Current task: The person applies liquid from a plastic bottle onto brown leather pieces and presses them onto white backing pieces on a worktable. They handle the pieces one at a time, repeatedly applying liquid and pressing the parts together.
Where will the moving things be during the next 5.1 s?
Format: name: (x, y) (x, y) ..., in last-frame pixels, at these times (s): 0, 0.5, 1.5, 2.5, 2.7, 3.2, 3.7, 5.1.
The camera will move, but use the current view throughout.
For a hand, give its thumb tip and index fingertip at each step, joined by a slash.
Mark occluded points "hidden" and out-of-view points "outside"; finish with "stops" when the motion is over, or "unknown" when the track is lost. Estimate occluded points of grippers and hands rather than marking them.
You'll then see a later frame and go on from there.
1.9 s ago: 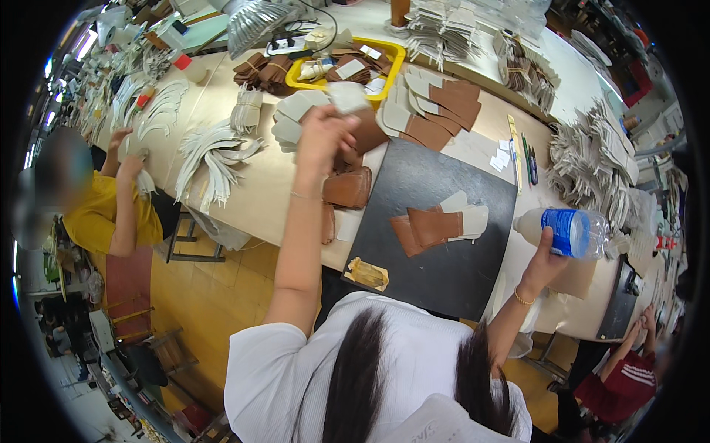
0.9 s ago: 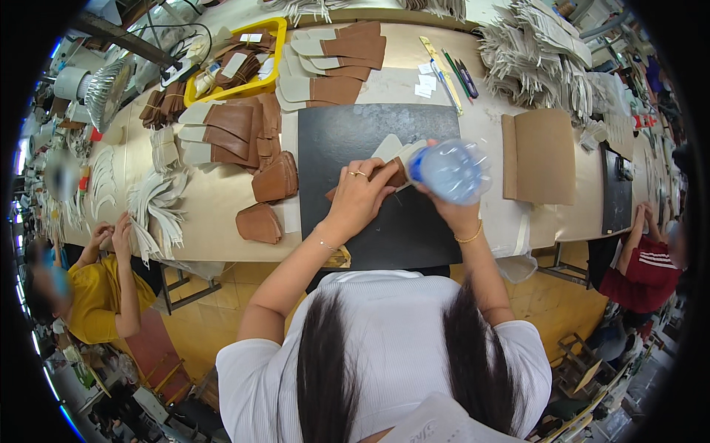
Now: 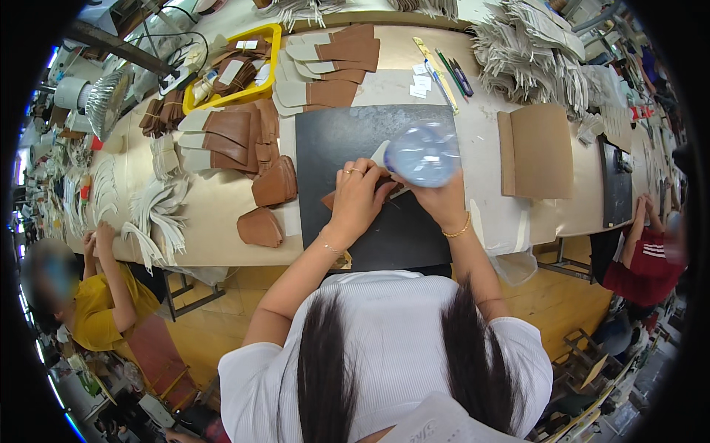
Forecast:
plastic glue bottle with blue label: (423, 155) (501, 131) (499, 144) (481, 147) (439, 155) (455, 185) (495, 120) (517, 131)
brown leather piece with off-white tip: (388, 183) (390, 182) (214, 151) (216, 153) (216, 153) (216, 153) (216, 153) hidden
brown leather piece with off-white tip: hidden hidden (385, 185) (385, 185) (385, 185) (382, 176) (389, 165) (226, 139)
left hand: (390, 186)/(387, 167) (396, 184)/(397, 174) (213, 153)/(182, 161) (383, 197)/(385, 176) (384, 197)/(383, 177) (399, 188)/(393, 182) (401, 176)/(399, 166) (232, 153)/(219, 142)
right hand: (399, 165)/(417, 143) (473, 136)/(496, 125) (470, 150)/(495, 129) (446, 157)/(462, 142) (403, 169)/(418, 149) (420, 201)/(437, 164) (469, 134)/(491, 113) (497, 140)/(510, 122)

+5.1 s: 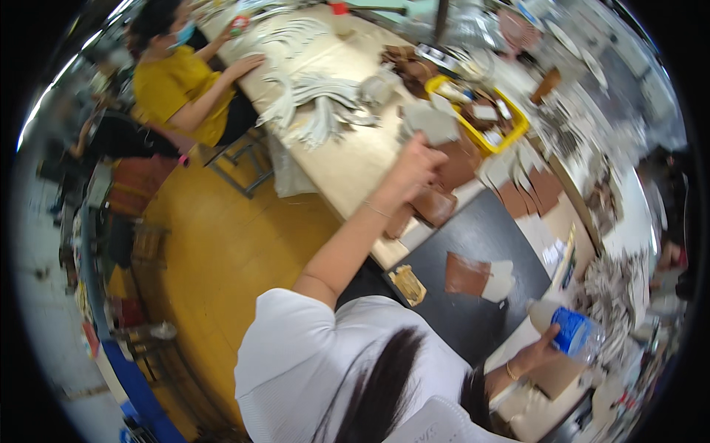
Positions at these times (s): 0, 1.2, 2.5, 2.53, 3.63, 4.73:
plastic glue bottle with blue label: (569, 331) (496, 308) (508, 304) (518, 303) (556, 330) (544, 297)
brown leather piece with off-white tip: (478, 277) (478, 277) (478, 277) (478, 277) (437, 136) (435, 138)
left hand: (444, 157)/(438, 139) (470, 282)/(480, 273) (470, 284)/(480, 276) (470, 285)/(480, 277) (428, 134)/(406, 107) (470, 291)/(485, 278)
right hand: (557, 325)/(570, 323) (481, 300)/(509, 287) (484, 296)/(511, 283) (491, 297)/(516, 286) (540, 316)/(561, 317) (520, 285)/(533, 283)

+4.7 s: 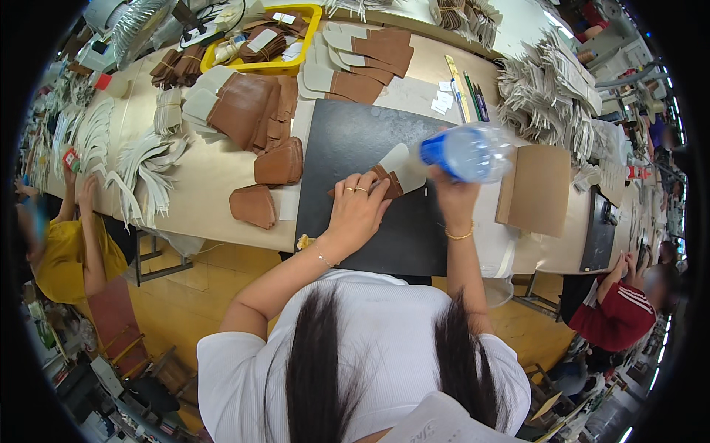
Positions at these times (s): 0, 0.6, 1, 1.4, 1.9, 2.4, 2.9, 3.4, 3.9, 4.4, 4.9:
plastic glue bottle with blue label: (464, 154) (496, 163) (527, 183) (519, 182) (424, 171) (398, 152) (413, 142) (441, 123) (429, 55) (437, 62) (437, 62)
brown leather piece with off-white tip: (390, 184) (395, 182) (351, 123) (240, 92) (234, 91) stops
brown leather piece with off-white tip: (382, 168) (382, 168) (382, 168) (382, 168) (382, 168) (382, 168) (382, 168) (382, 168) (382, 168) (379, 178) (316, 193)
left hand: (387, 202)/(389, 181) (394, 189)/(391, 174) (353, 132)/(339, 104) (232, 86)/(185, 72) (383, 206)/(386, 187) (383, 208)/(384, 188) (384, 208)/(385, 189) (381, 209)/(383, 190) (376, 204)/(376, 179) (378, 190)/(374, 169) (327, 175)/(325, 143)
right hand: (426, 163)/(440, 150) (466, 163)/(491, 145) (513, 177)/(525, 162) (507, 179)/(521, 163) (400, 184)/(413, 152) (385, 171)/(404, 139) (391, 159)/(419, 128) (409, 149)/(436, 117) (401, 76)/(440, 52) (521, 154)/(545, 139) (554, 219)/(581, 204)

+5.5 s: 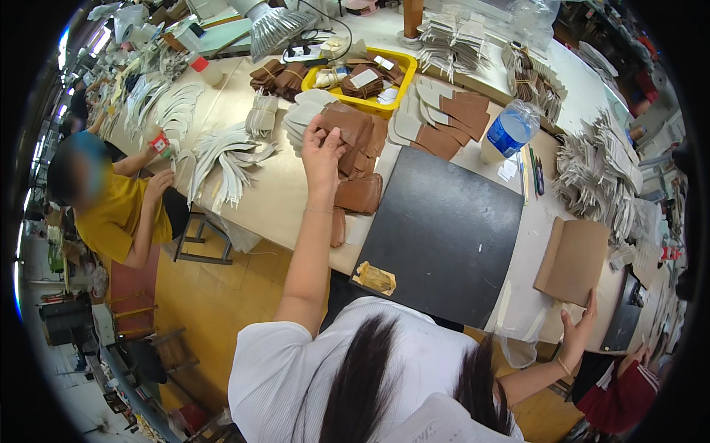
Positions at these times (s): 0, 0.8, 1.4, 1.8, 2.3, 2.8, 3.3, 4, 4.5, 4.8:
curved brown cardboard form: (572, 261) (517, 251) (427, 236) (425, 236) (429, 237) (441, 243) stops
bundle of white backing pieces: hidden (619, 157) (619, 157) (612, 149) (630, 163) (531, 266) (465, 252) (488, 303) (497, 319) (491, 272)
yellow rubber band: hidden hidden hidden hidden hidden (523, 266) (468, 239) (521, 285) (546, 211) (523, 169)
left hand: (335, 128)/(321, 115) (386, 191)/(385, 168) (402, 224)/(407, 193) (404, 220)/(407, 197) (404, 220)/(407, 196) (456, 265)/(470, 206) (470, 262)/(475, 231) (485, 307)/(495, 277) (487, 330)/(500, 301) (481, 262)/(494, 251)
right hand: (566, 311)/(594, 288) (551, 310)/(566, 279) (613, 202)/(616, 189) (625, 157)/(637, 177) (633, 161)/(641, 179) (531, 276)/(573, 229) (485, 261)/(493, 251) (559, 287)/(555, 286) (546, 201)/(546, 202) (520, 177)/(527, 171)

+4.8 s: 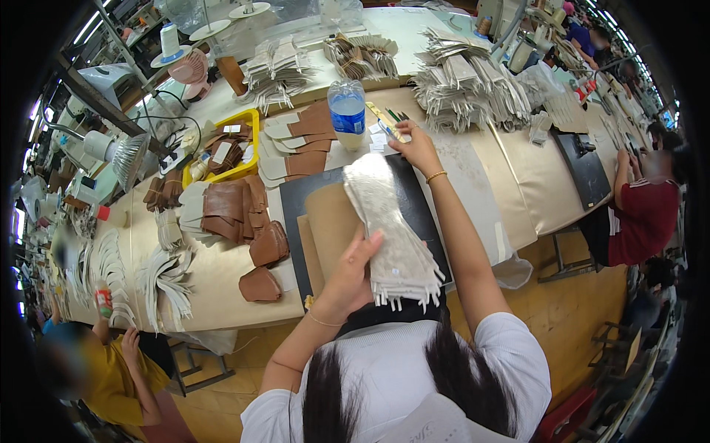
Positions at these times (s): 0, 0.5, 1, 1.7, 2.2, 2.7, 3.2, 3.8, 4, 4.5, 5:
bundle of white backing pieces: (390, 233) (397, 212) (477, 212) (469, 203) (473, 208) stops
brown leather piece with off-white tip: (296, 165) (296, 165) (296, 165) (296, 165) (295, 164) (330, 176) (351, 264) (349, 280) (349, 281) (347, 276) (347, 273)
single white backing piece: hidden hidden hidden hidden hidden (484, 200) (513, 183) (355, 263) stops
left hand: (379, 232)/(393, 214) (403, 239)/(395, 212) (293, 261)/(271, 228) (275, 165)/(258, 159) (265, 164)/(257, 163) (293, 190)/(285, 166) (331, 266)/(327, 244) (305, 254)/(331, 253) (307, 253)/(333, 254) (310, 254)/(336, 258) (313, 256)/(335, 261)
right hand: (395, 141)/(398, 132) (406, 225)/(390, 203) (484, 213)/(472, 197) (477, 211)/(479, 189) (472, 204)/(477, 190) (487, 202)/(489, 197) (514, 187)/(514, 183) (359, 254)/(366, 249) (361, 255)/(369, 250) stops

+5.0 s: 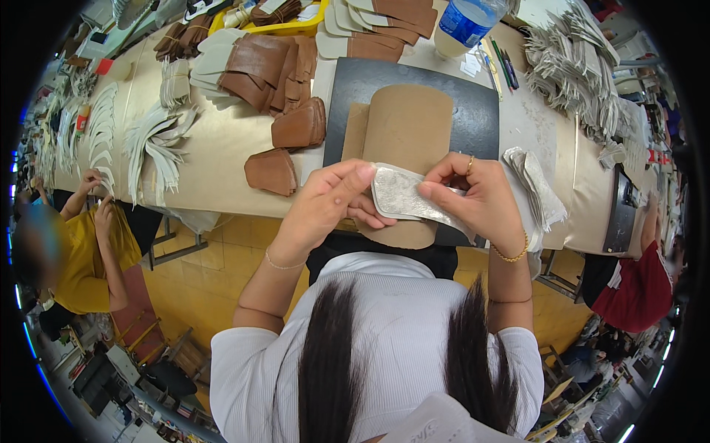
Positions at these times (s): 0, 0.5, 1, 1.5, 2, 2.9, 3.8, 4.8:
curved brown cardboard form: (404, 156) (404, 156) (404, 156) (404, 156) (404, 156) (404, 156) (403, 186) (401, 194)
brown leather piece with off-white tip: (404, 204) (411, 196) (392, 191) (396, 192) (424, 176) (424, 128) (399, 93) (399, 93)
single white backing piece: (415, 197) (416, 197) (404, 192) (404, 194) (432, 188) (432, 130) (401, 84) (401, 84)
left hand: (370, 165)/(388, 178) (373, 176)/(375, 181) (343, 176)/(346, 181) (351, 179)/(355, 185) (342, 175)/(345, 180) (350, 98)/(360, 95) (394, 126)/(392, 98) (375, 40)/(363, 33)
right hand: (425, 190)/(432, 187) (432, 196)/(437, 177) (438, 196)/(441, 170) (430, 189)/(444, 161) (345, 243)/(347, 181) (506, 212)/(493, 162) (406, 242)/(435, 205) (530, 177)/(538, 167)

